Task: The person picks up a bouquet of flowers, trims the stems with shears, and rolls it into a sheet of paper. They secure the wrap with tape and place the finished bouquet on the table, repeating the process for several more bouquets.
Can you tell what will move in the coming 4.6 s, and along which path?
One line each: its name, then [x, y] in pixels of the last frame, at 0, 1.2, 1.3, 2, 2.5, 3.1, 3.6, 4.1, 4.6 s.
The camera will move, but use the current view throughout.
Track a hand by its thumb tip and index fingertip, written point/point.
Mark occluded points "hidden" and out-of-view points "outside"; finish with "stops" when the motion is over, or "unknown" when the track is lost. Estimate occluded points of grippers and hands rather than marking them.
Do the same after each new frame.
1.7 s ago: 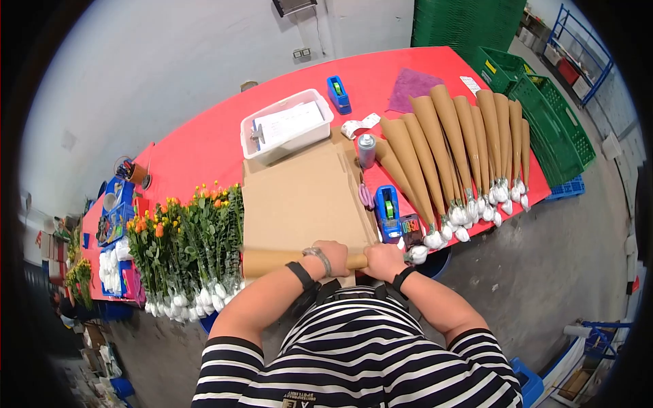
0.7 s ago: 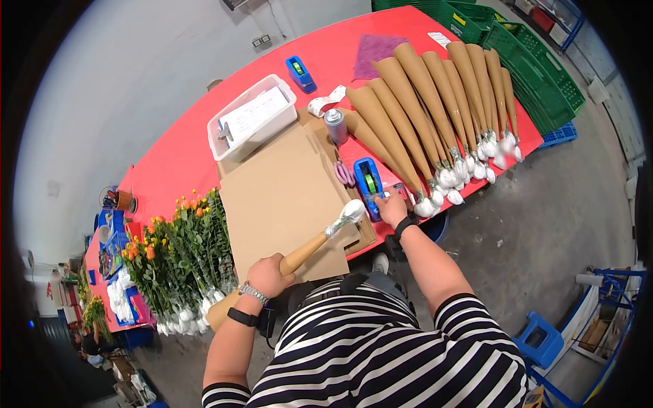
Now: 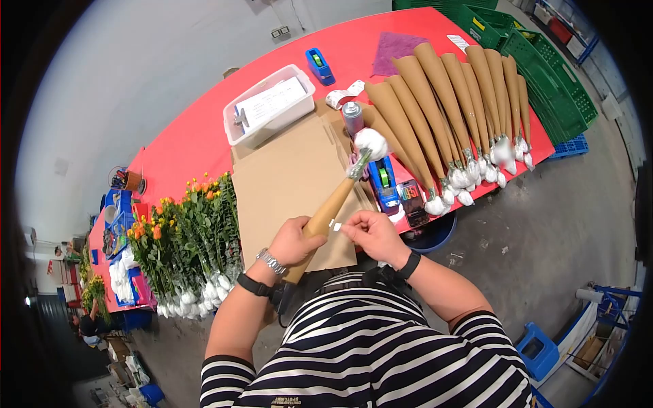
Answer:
bouquet wrapped in brown paper: [320, 221] [370, 169] [444, 121] [464, 97] hidden hidden hidden hidden hidden
orange and yellow rose bouquet: hidden hidden hidden hidden [148, 268] [144, 266] [132, 286] [170, 292] [296, 282]
left hand: [325, 239]/[316, 232] [378, 220]/[380, 195] [348, 236]/[345, 215] [255, 302]/[250, 302] [165, 290]/[166, 290] [153, 281]/[148, 279] [149, 301]/[146, 302] [207, 294]/[204, 284] [327, 303]/[331, 292]
right hand: [345, 225]/[348, 230] [432, 221]/[434, 206] [469, 189]/[472, 178] [472, 141]/[480, 137] [418, 262]/[420, 262] [399, 308]/[405, 311] [383, 272]/[389, 275] [302, 282]/[297, 267] [348, 296]/[335, 285]

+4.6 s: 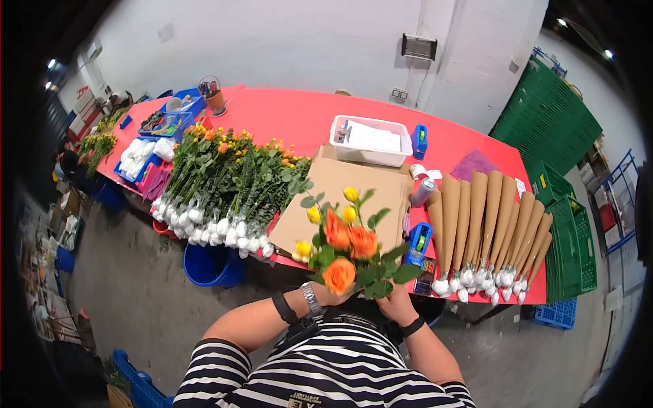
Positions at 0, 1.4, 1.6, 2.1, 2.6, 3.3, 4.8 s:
orange and yellow rose bouquet: [347, 253] [320, 217] [334, 220] [326, 220] [327, 233] [316, 223] [340, 249]
brown wrapping paper sheet: [342, 199] [344, 213] [345, 221] [316, 228] [315, 242] [316, 226] [325, 249]
left hand: [356, 284]/[369, 275] [334, 217]/[332, 217] [336, 213]/[333, 213] [340, 232]/[341, 230] [337, 241]/[340, 238] [336, 251]/[338, 241] [371, 285]/[369, 271]
right hand: [371, 291]/[369, 276] [378, 231]/[383, 222] [353, 241]/[360, 226] [352, 242]/[361, 232] [357, 245]/[363, 237] [349, 264]/[362, 261] [377, 290]/[378, 282]

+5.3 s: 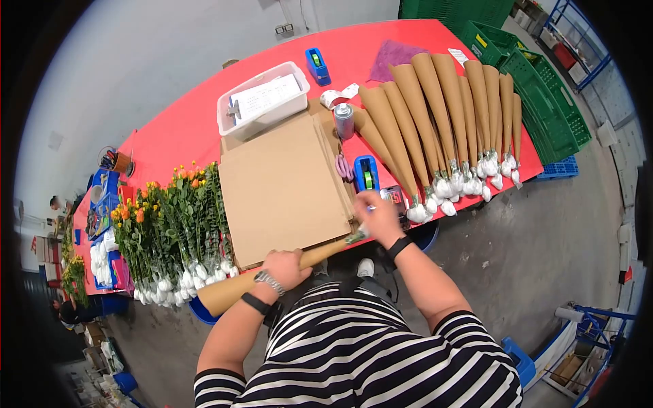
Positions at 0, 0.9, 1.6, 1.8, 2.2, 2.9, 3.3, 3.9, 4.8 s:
orange and yellow rose bouquet: [281, 270] [308, 231] [320, 235] [330, 235] [337, 265] [336, 251] [492, 123] [454, 114] hidden
brown wrapping paper sheet: [273, 273] [305, 235] [318, 238] [328, 238] [334, 271] [322, 250] [492, 116] [453, 108] hidden
left hand: [310, 272]/[298, 262] [309, 248]/[297, 243] [322, 252]/[309, 249] [333, 251]/[323, 252] [325, 232]/[351, 265] [382, 265]/[378, 251] [323, 272]/[321, 262] [215, 290]/[220, 295] [138, 264]/[132, 261]
right hand: [354, 211]/[359, 201] [368, 211]/[369, 221] [352, 238]/[354, 245] [340, 244]/[346, 247] [343, 267]/[349, 247] [398, 265]/[402, 250] [488, 182]/[495, 176] [412, 226]/[410, 227] [355, 304]/[363, 300]

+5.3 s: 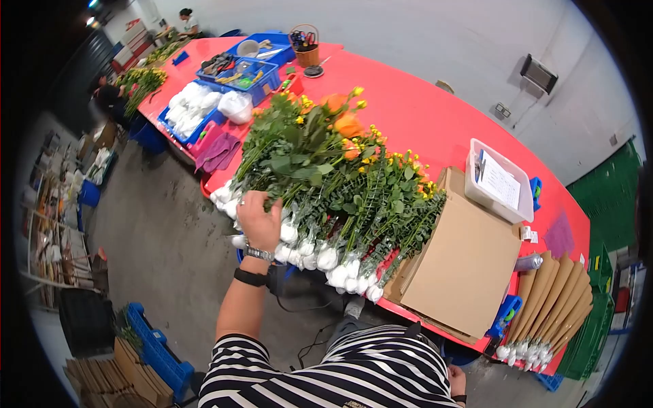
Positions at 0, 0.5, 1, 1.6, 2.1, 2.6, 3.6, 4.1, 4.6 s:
orange and yellow rose bouquet: [291, 163] [459, 224] [534, 296] [512, 326] [509, 276] [472, 281] [458, 298] [449, 297] [445, 303]
brown wrapping paper sheet: [464, 265] [464, 265] [464, 265] [464, 265] [464, 265] [462, 270] [446, 286] [431, 287] [427, 295]
left hand: [279, 202]/[269, 198] [462, 291]/[459, 279] [515, 345]/[518, 337] [511, 339]/[516, 330] [498, 335]/[504, 320] [447, 327]/[451, 321] [458, 290]/[456, 279] [460, 311]/[461, 307] [457, 317]/[457, 313]
right hand: [447, 369]/[448, 369] [476, 338]/[479, 326] [495, 350]/[500, 336] [502, 341]/[508, 328] [505, 345]/[510, 332] [493, 325]/[495, 315] [464, 317]/[480, 306] [462, 326]/[474, 318] [461, 329]/[470, 322]

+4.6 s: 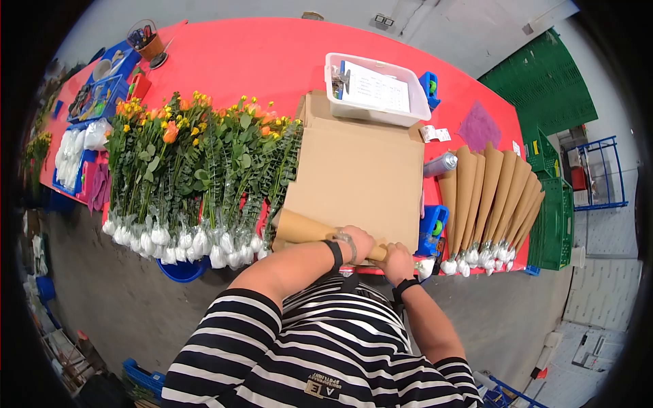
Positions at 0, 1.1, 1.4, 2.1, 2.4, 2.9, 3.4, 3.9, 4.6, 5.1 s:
orange and yellow rose bouquet: [342, 242] [371, 251] [373, 255] [387, 258] [392, 257] [390, 260] [432, 261] [455, 287] [472, 249] [547, 229]
brown wrapping paper sheet: [326, 237] [356, 238] [356, 244] [370, 247] [371, 246] [366, 257] [413, 257] [435, 284] [465, 238] [550, 226]
left hand: [361, 255]/[361, 248] [392, 284]/[391, 267] [398, 284]/[395, 272] [405, 285]/[400, 274] [400, 273]/[396, 267] [378, 266]/[373, 253] [416, 270]/[407, 257] [444, 256]/[437, 284] [472, 292]/[483, 281] [376, 290]/[370, 275]
right hand: [375, 265]/[383, 253] [401, 287]/[408, 279] [403, 283]/[413, 277] [404, 282]/[413, 278] [416, 277]/[417, 274] [438, 242]/[442, 239] [427, 267]/[423, 270] [448, 283]/[447, 278] [457, 301]/[458, 293] [528, 250]/[535, 249]

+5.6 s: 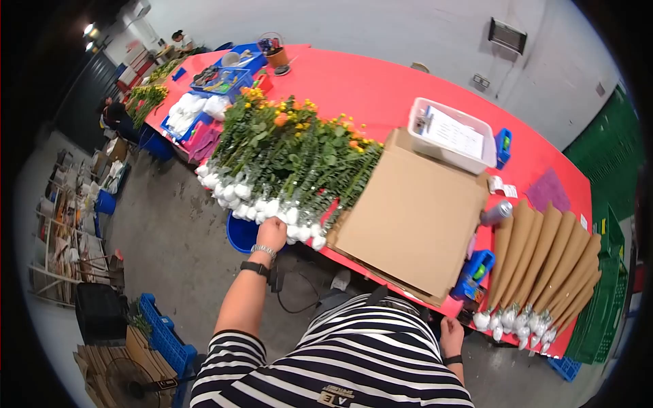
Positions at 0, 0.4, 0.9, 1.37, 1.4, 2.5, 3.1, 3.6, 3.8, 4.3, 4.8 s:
orange and yellow rose bouquet: hidden [242, 136] [246, 128] [231, 119] [232, 117] [448, 198] [426, 236] [386, 224] [380, 227] [391, 243] [403, 236]
left hand: [283, 222]/[281, 226] [240, 167]/[239, 164] [243, 149]/[241, 145] [231, 145]/[237, 140] [234, 146]/[241, 141] [444, 254]/[454, 252] [399, 276]/[405, 270] [390, 273]/[390, 270] [385, 273]/[384, 271] [399, 244]/[394, 243] [405, 228]/[404, 219]
right hand: [445, 320]/[446, 320] [419, 326]/[418, 328] [392, 361]/[389, 366] [405, 317]/[403, 321] [405, 312]/[405, 315] [445, 282]/[437, 270] [456, 280]/[460, 270] [432, 261]/[433, 254] [429, 262]/[430, 255] [441, 271]/[441, 263] [416, 262]/[431, 246]

